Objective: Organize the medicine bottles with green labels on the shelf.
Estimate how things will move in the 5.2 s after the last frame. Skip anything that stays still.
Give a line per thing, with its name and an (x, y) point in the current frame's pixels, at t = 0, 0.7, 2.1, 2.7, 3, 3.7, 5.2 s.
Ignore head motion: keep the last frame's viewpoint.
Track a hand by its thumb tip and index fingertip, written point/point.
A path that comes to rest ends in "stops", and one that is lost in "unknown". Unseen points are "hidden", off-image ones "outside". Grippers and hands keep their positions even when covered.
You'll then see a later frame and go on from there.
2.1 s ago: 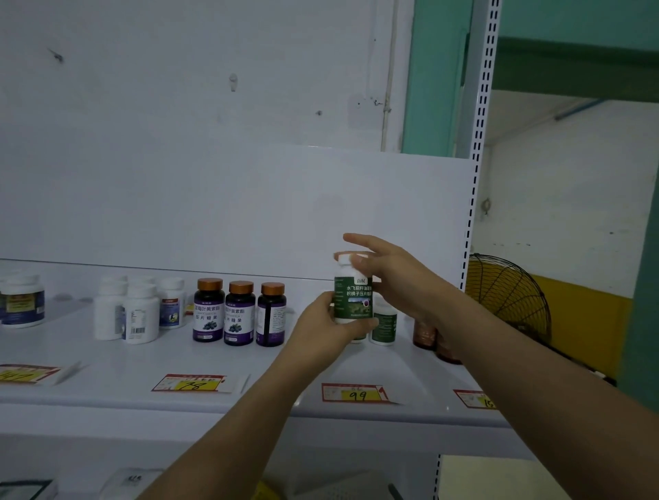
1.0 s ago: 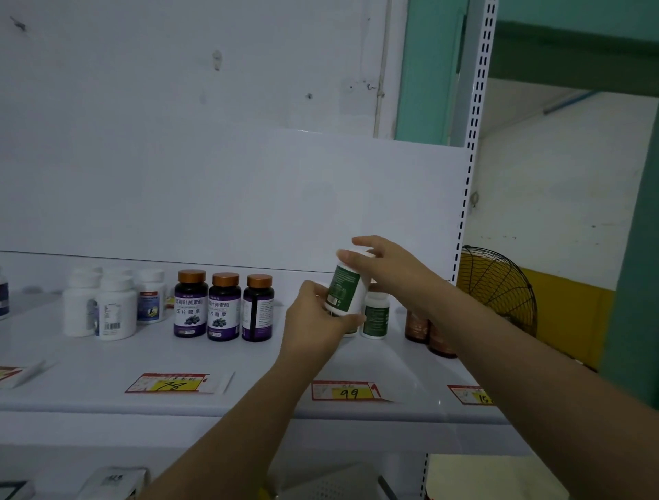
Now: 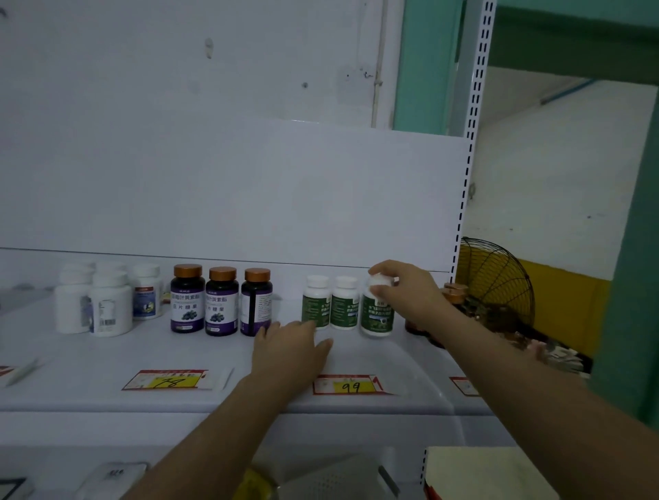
white bottle with green label: (316, 302) (316, 302) (331, 271) (338, 278) (337, 277) (343, 283) (323, 283)
left hand: (331, 336)/(315, 330) (325, 343)/(305, 364) (360, 301)/(329, 272) (360, 309)/(337, 285) (364, 310)/(323, 286) (359, 303)/(337, 284) (334, 299)/(296, 280)
right hand: (373, 282)/(367, 270) (316, 258)/(316, 243) (317, 231)/(323, 220) (337, 245)/(329, 227) (328, 241)/(332, 237) (332, 248)/(325, 229) (309, 245)/(322, 233)

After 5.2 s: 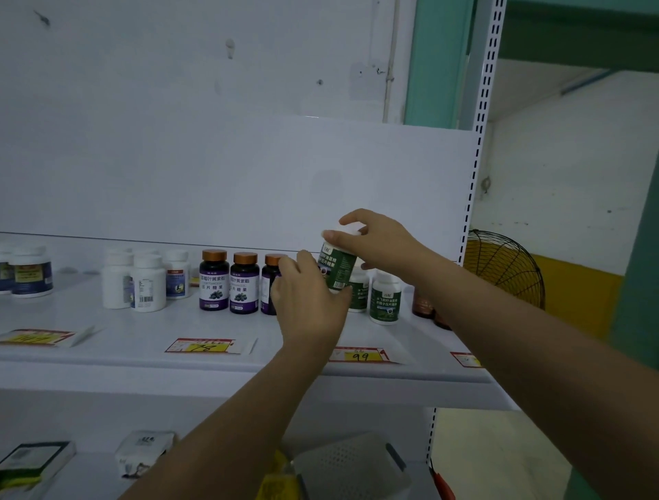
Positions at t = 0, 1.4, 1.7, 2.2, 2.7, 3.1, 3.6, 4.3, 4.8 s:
white bottle with green label: (337, 263) (356, 245) (338, 241) (319, 273) (319, 284) (321, 277) stops
white bottle with green label: (358, 290) (358, 290) (358, 290) (358, 290) (358, 290) (350, 285) (349, 242) (348, 273) (348, 273)
left hand: (346, 279)/(312, 262) (373, 258)/(334, 238) (343, 300)/(324, 274) (336, 318)/(327, 312) (331, 320)/(325, 325) (329, 320)/(323, 327) (340, 305)/(329, 292) (374, 298)/(341, 285) (372, 299)/(343, 277)
right hand: (324, 229)/(336, 220) (345, 220)/(357, 221) (333, 222)/(335, 208) (311, 256)/(322, 248) (318, 259)/(335, 258) (356, 262)/(351, 261) (351, 215)/(348, 211) (334, 239)/(354, 247) (343, 245)/(350, 231)

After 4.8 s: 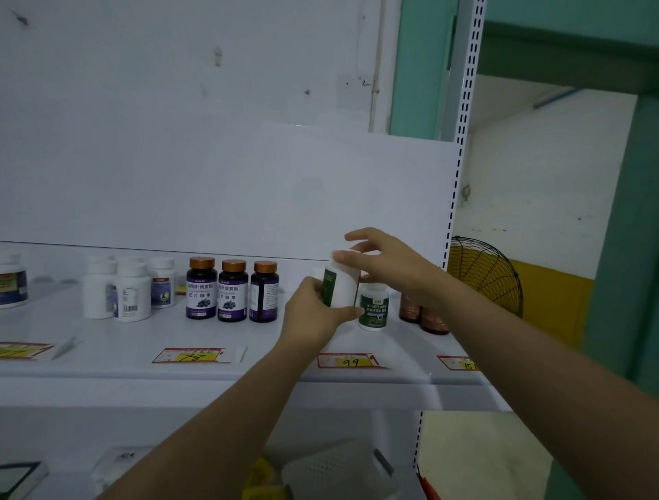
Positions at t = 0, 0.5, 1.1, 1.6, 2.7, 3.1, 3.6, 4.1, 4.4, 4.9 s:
white bottle with green label: (341, 280) (350, 273) (359, 264) (354, 261) (335, 254) (333, 257) (340, 249) (343, 273) (339, 292) (339, 295)
left hand: (362, 305)/(333, 284) (367, 304)/(339, 286) (380, 296)/(347, 275) (371, 288)/(334, 270) (349, 253)/(339, 260) (352, 271)/(330, 261) (334, 301)/(319, 286) (326, 327)/(320, 314) (323, 330)/(317, 332) (322, 330)/(317, 330)
right hand: (334, 253)/(340, 238) (344, 243)/(345, 230) (340, 234)/(342, 221) (335, 237)/(337, 230) (326, 217)/(321, 226) (325, 234)/(328, 236) (328, 226)/(345, 218) (329, 249)/(350, 245) (324, 268)/(349, 266) (330, 262)/(351, 269)

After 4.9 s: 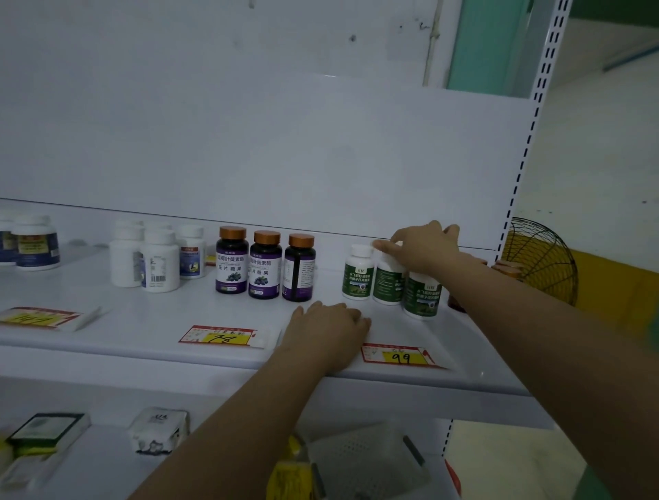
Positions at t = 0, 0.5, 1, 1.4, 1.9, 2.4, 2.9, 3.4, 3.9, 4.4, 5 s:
white bottle with green label: hidden (421, 263) (422, 222) (368, 244) (361, 254) (385, 248) (382, 238) (394, 243) (395, 246) (417, 256) (406, 233)
left hand: (365, 316)/(357, 314) (364, 314)/(357, 315) (368, 307)/(356, 295) (390, 275)/(364, 243) (392, 282)/(347, 262) (408, 277)/(382, 252) (417, 268)/(392, 251) (417, 270)/(392, 250) (416, 283)/(387, 237) (431, 254)/(407, 230) (415, 251)/(396, 224)
right hand: (374, 239)/(397, 248) (414, 252)/(422, 254) (416, 192)/(415, 184) (368, 198)/(358, 184) (345, 223)/(361, 215) (387, 211)/(379, 192) (392, 199)/(382, 184) (396, 216)/(380, 206) (401, 232)/(399, 206) (410, 214)/(403, 235) (412, 212)/(407, 194)

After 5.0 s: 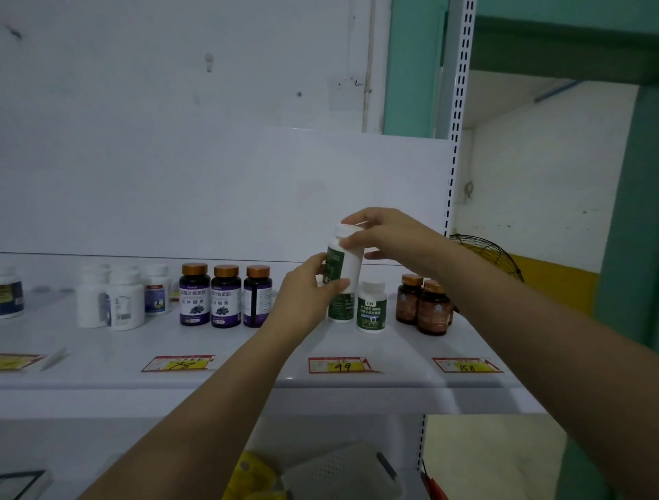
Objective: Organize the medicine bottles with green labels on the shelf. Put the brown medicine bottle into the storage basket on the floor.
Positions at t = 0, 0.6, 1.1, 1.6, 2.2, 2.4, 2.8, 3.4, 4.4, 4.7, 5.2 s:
white bottle with green label: (343, 259) (369, 248) (363, 286) (366, 280) (366, 280) (366, 280) (366, 280) (366, 280) (366, 280) hidden hidden
brown bottle with orange cap: (433, 308) (433, 308) (433, 308) (433, 308) (433, 308) (433, 308) (436, 309) (434, 285) (457, 290) (452, 284) (414, 285)
left hand: (346, 273)/(333, 252) (325, 321)/(317, 318) (324, 323)/(319, 333) (325, 324)/(318, 333) (409, 307)/(387, 325) (445, 319)/(426, 326) (442, 332)/(426, 353) (453, 303)/(429, 292) (498, 313)/(458, 288) (481, 307)/(437, 286) (444, 307)/(400, 293)
right hand: (340, 242)/(338, 227) (366, 232)/(365, 220) (364, 276)/(362, 274) (361, 263)/(359, 258) (426, 270)/(422, 258) (455, 276)/(449, 264) (440, 280)/(431, 272) (432, 255)/(424, 246) (454, 257)/(439, 247) (444, 254)/(434, 248) (416, 259)/(403, 249)

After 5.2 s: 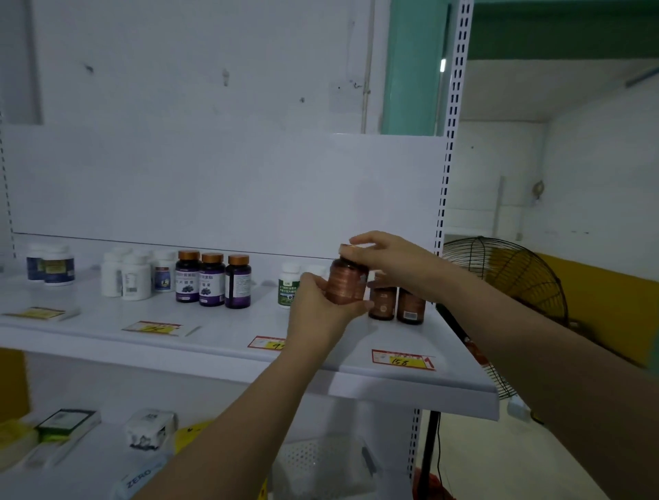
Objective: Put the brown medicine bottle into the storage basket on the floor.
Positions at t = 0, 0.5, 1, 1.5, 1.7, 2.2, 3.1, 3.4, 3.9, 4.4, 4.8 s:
brown bottle with orange cap: (347, 276) (328, 276) (145, 294) outside outside outside outside outside outside outside outside
left hand: (371, 298)/(334, 282) (348, 299)/(324, 283) (164, 324)/(127, 293) outside outside outside outside outside outside outside outside
right hand: (339, 250)/(342, 242) (326, 258)/(318, 238) (125, 274)/(131, 251) outside outside outside outside outside outside outside outside

